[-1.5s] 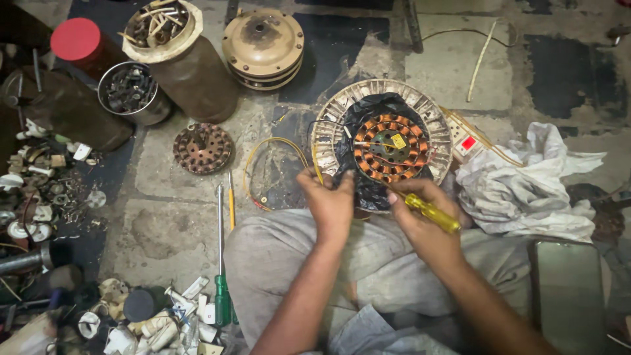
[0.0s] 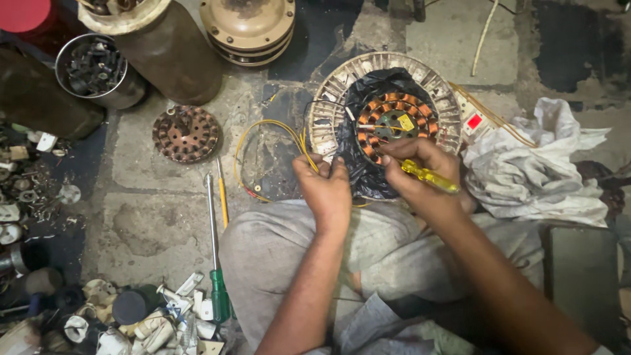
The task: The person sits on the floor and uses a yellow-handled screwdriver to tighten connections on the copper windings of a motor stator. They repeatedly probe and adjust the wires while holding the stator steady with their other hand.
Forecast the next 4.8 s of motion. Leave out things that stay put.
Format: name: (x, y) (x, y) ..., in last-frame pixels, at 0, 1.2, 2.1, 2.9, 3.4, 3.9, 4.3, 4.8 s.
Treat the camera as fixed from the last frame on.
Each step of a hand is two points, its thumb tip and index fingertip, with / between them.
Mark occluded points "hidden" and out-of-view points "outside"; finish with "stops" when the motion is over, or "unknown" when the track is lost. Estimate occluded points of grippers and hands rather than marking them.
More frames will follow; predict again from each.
yellow-handled screwdriver: (424, 175) (418, 165) (421, 161) (419, 161) (416, 223) (445, 220) (481, 224) (459, 220)
yellow test lead wire: (309, 158) (307, 155) (310, 154) (310, 154) (313, 165) (329, 181) (311, 152) (311, 151)
left hand: (340, 160)/(320, 157) (342, 158)/(323, 157) (344, 157)/(325, 156) (344, 156)/(325, 155) (320, 175)/(332, 179) (354, 184)/(359, 172) (347, 153)/(338, 153) (344, 154)/(335, 155)
right hand: (387, 161)/(394, 158) (381, 158)/(385, 155) (387, 159)/(386, 153) (388, 159)/(387, 153) (392, 202)/(383, 194) (417, 200)/(412, 199) (455, 211)/(449, 213) (439, 212)/(434, 208)

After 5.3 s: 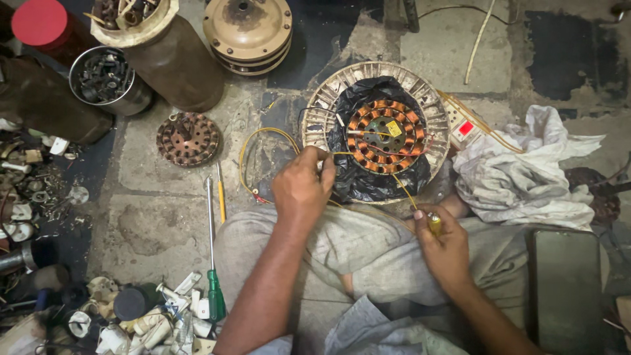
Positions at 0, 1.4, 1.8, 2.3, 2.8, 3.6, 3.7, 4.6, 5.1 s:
yellow-handled screwdriver: (434, 224) (429, 224) (433, 225) (446, 228) (341, 215) (382, 106) (390, 109) (361, 158) (334, 169)
yellow test lead wire: (300, 155) (298, 154) (297, 154) (292, 147) (295, 172) (281, 153) stops
left hand: (330, 157)/(322, 159) (330, 158)/(321, 161) (330, 159)/(321, 161) (317, 150)/(311, 148) (312, 178)/(317, 178) (294, 156)/(300, 161) stops
right hand: (417, 214)/(415, 212) (413, 216)/(411, 212) (415, 215)/(413, 212) (423, 215)/(420, 209) (333, 201)/(337, 195) (382, 118)/(383, 101) (388, 120)/(390, 106) (361, 163)/(354, 134) (343, 179)/(338, 140)

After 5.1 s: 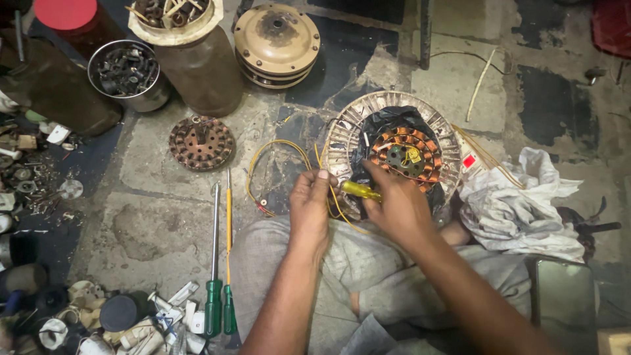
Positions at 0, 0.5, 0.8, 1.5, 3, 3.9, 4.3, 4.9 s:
yellow-handled screwdriver: (361, 190) (385, 206) (441, 184) (415, 190) (417, 188) (435, 223) (430, 219) (418, 211)
yellow test lead wire: (314, 171) (319, 182) (306, 157) (315, 157) (316, 158) (319, 164) (317, 155) (315, 153)
left hand: (324, 173)/(328, 176) (328, 186)/(332, 186) (311, 158)/(316, 159) (330, 156)/(334, 160) (329, 158)/(333, 163) (336, 175)/(335, 177) (345, 164)/(341, 162) (340, 162)/(336, 161)
right hand: (369, 201)/(368, 163) (372, 210)/(374, 202) (406, 172)/(414, 172) (386, 174)/(393, 172) (387, 172)/(392, 174) (414, 211)/(408, 202) (425, 217)/(425, 205) (415, 216)/(414, 196)

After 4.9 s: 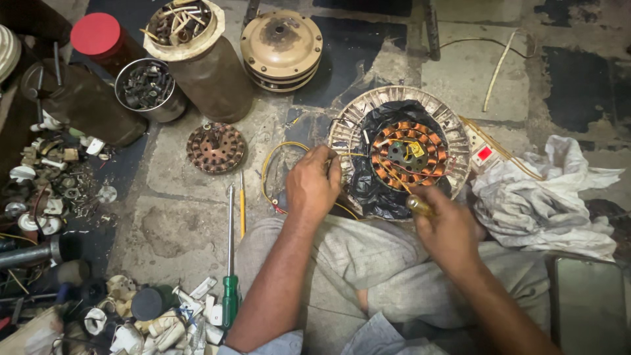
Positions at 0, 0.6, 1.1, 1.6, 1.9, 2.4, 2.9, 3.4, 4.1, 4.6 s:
yellow-handled screwdriver: (419, 206) (410, 215) (411, 212) (422, 201) (423, 202) (423, 201) (422, 199) (434, 234) (426, 233) (424, 234)
yellow test lead wire: (312, 152) (310, 153) (311, 153) (315, 159) (316, 163) (319, 169) (318, 168) (314, 160) stops
left hand: (336, 159)/(332, 159) (337, 160)/(332, 160) (337, 159)/(332, 160) (350, 171)/(345, 168) (355, 171)/(349, 172) (359, 181)/(353, 183) (357, 181)/(350, 183) (349, 166)/(343, 170) stops
right hand: (416, 211)/(415, 191) (409, 209)/(411, 195) (414, 217)/(413, 193) (420, 210)/(420, 189) (419, 210)/(419, 192) (420, 208)/(419, 190) (421, 208)/(419, 191) (435, 236)/(429, 213) (424, 230)/(422, 213) (427, 236)/(424, 213)

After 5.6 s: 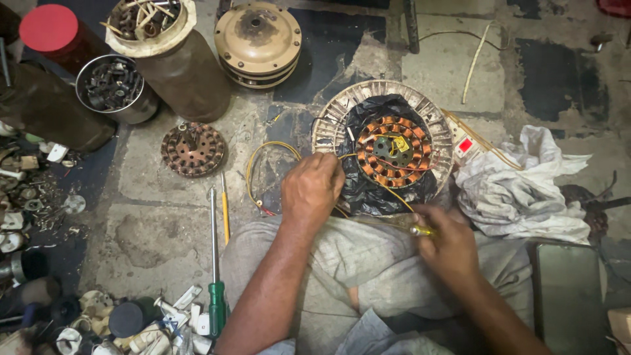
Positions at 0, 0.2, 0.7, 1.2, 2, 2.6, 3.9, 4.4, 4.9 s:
yellow-handled screwdriver: (423, 231) (482, 204) (457, 125) (452, 128) (454, 129) (451, 129) (438, 125) stops
right hand: (424, 232)/(418, 206) (456, 190)/(459, 184) (449, 138)/(448, 124) (446, 138)/(448, 127) (449, 140)/(449, 127) (448, 138)/(449, 125) (437, 139)/(436, 118) (440, 142)/(440, 117) (439, 141)/(441, 117)

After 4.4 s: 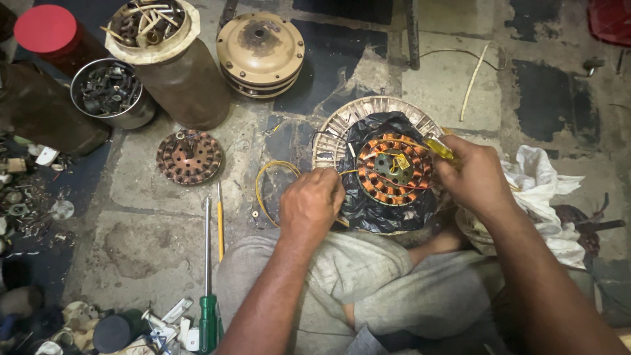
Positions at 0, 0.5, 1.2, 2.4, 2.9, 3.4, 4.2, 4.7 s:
right hand: (441, 163)/(441, 138) (440, 162)/(442, 138) (446, 158)/(450, 141) (438, 157)/(440, 141) (441, 160)/(440, 145) (440, 156)/(440, 146) (432, 156)/(430, 147) (440, 152)/(439, 141)

